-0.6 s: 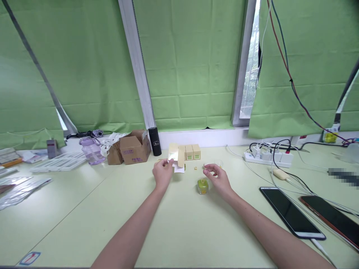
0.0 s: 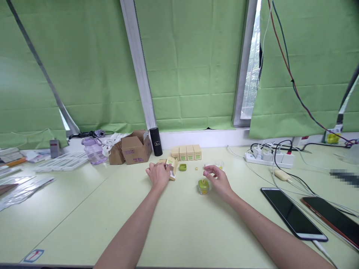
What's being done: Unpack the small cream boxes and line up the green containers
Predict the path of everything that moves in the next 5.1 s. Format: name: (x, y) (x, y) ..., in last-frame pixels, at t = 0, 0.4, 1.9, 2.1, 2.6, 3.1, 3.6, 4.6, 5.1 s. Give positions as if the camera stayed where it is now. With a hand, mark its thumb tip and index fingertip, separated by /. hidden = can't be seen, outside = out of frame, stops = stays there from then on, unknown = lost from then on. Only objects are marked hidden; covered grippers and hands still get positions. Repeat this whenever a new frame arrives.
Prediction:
green container lid: (204, 183) (204, 183) (203, 183) (201, 178) (198, 172) (199, 173) (200, 173) (197, 174) (199, 176)
clear plastic container base: (204, 191) (204, 191) (203, 190) (202, 185) (203, 172) (203, 172) (203, 172) (202, 176) (203, 178)
left hand: (169, 164)/(167, 169) (171, 168)/(168, 161) (195, 190)/(200, 180) (196, 188)/(198, 176) (195, 179)/(195, 168) (197, 179)/(196, 170) (196, 178)/(195, 169) (195, 173)/(193, 172) (193, 175)/(193, 178)
right hand: (204, 171)/(204, 170) (204, 171)/(204, 170) (205, 194)/(204, 183) (204, 187)/(202, 178) (206, 173)/(205, 168) (206, 172)/(203, 173) (206, 171)/(205, 171) (201, 181)/(205, 169) (200, 183)/(201, 170)

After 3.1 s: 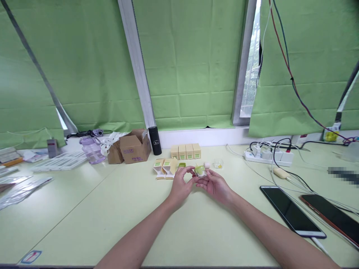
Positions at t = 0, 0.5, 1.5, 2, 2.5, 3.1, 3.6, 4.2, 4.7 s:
green container lid: (199, 171) (199, 171) (196, 173) (198, 175) (192, 169) (185, 169) (186, 170) (186, 170) (189, 174)
clear plastic container base: (203, 170) (202, 170) (201, 174) (203, 176) (205, 174) (222, 154) (228, 161) (227, 163) (227, 164)
left hand: (196, 177)/(195, 168) (195, 177)/(195, 168) (194, 172)/(193, 171) (192, 174)/(192, 176) (187, 168)/(186, 170) (184, 165)/(180, 169) (186, 166)/(182, 170) (186, 168)/(184, 173) (190, 174)/(190, 174)
right hand: (205, 170)/(202, 172) (206, 170)/(205, 170) (200, 180)/(204, 167) (200, 182)/(200, 169) (202, 179)/(203, 166) (222, 157)/(223, 146) (230, 166)/(226, 157) (214, 162)/(210, 154) (201, 177)/(192, 170)

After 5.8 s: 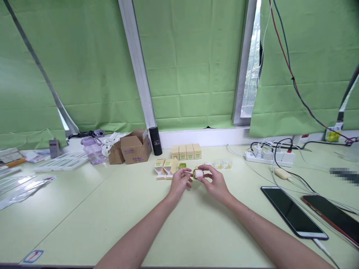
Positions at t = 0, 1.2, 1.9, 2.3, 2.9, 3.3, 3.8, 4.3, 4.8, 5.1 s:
green container lid: (195, 174) (195, 174) (194, 174) (194, 174) (195, 174) (195, 174) (189, 170) stops
small white cylindrical insert: (199, 173) (199, 175) (197, 176) (200, 175) (200, 174) (200, 173) (210, 165) (208, 166) (211, 165) (211, 162)
left hand: (193, 175)/(191, 171) (195, 175)/(197, 169) (193, 177)/(199, 173) (197, 179)/(196, 170) (200, 177)/(197, 171) (199, 174)/(197, 170) (191, 170)/(189, 166) stops
right hand: (199, 176)/(198, 169) (199, 178)/(194, 171) (198, 179)/(193, 174) (198, 177)/(198, 174) (198, 175)/(197, 174) (199, 173)/(197, 173) (213, 163)/(208, 166) (211, 163)/(207, 164) (210, 165)/(210, 161) (207, 166)/(210, 158)

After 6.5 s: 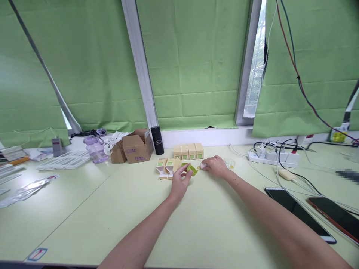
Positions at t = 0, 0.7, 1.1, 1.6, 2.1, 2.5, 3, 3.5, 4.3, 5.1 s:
green container lid: (192, 170) (192, 170) (193, 170) (192, 170) (192, 170) (192, 170) (192, 170) (190, 168) (196, 172) (203, 173)
left hand: (192, 170)/(191, 164) (192, 169)/(191, 164) (193, 169)/(191, 164) (193, 169)/(191, 164) (194, 170)/(191, 164) (194, 170)/(191, 164) (193, 169)/(191, 164) (191, 168)/(188, 163) (199, 178)/(193, 167) (204, 178)/(198, 169)
right hand: (206, 167)/(204, 166) (210, 166)/(206, 166) (210, 167)/(205, 163) (208, 168)/(206, 165) (208, 168)/(206, 164) (213, 167)/(209, 162) (213, 167)/(208, 162) (205, 178)/(204, 178) (202, 182)/(199, 168) (204, 179)/(205, 168)

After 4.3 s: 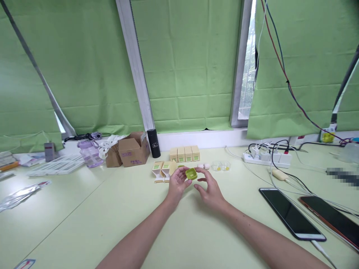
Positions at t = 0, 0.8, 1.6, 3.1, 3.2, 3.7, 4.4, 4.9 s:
green container lid: (191, 174) (198, 176) (199, 175) (199, 179) (199, 179) (198, 180) (198, 177) (197, 177)
left hand: (194, 180)/(188, 170) (199, 180)/(193, 171) (194, 176)/(191, 177) (193, 180)/(194, 179) (193, 180)/(194, 180) (194, 181)/(194, 183) (194, 181)/(193, 176) (195, 183)/(194, 170)

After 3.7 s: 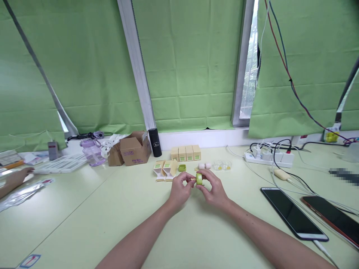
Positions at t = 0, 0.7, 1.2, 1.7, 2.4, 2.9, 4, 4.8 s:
green container lid: (199, 179) (198, 176) (198, 176) (197, 176) (198, 180) (198, 180) (196, 178) (182, 167)
tiny yellow plastic piece: hidden hidden hidden hidden hidden hidden (196, 178) (196, 170)
left hand: (195, 180)/(195, 182) (195, 180)/(194, 175) (196, 182)/(195, 169) (195, 182)/(196, 171) (196, 184)/(199, 175) (196, 183)/(199, 174) (192, 180)/(195, 172) (183, 172)/(179, 162)
right hand: (198, 185)/(197, 174) (197, 180)/(194, 171) (201, 181)/(197, 169) (202, 181)/(197, 172) (204, 178)/(198, 180) (204, 177)/(200, 182) (202, 178)/(198, 182) (198, 166)/(195, 168)

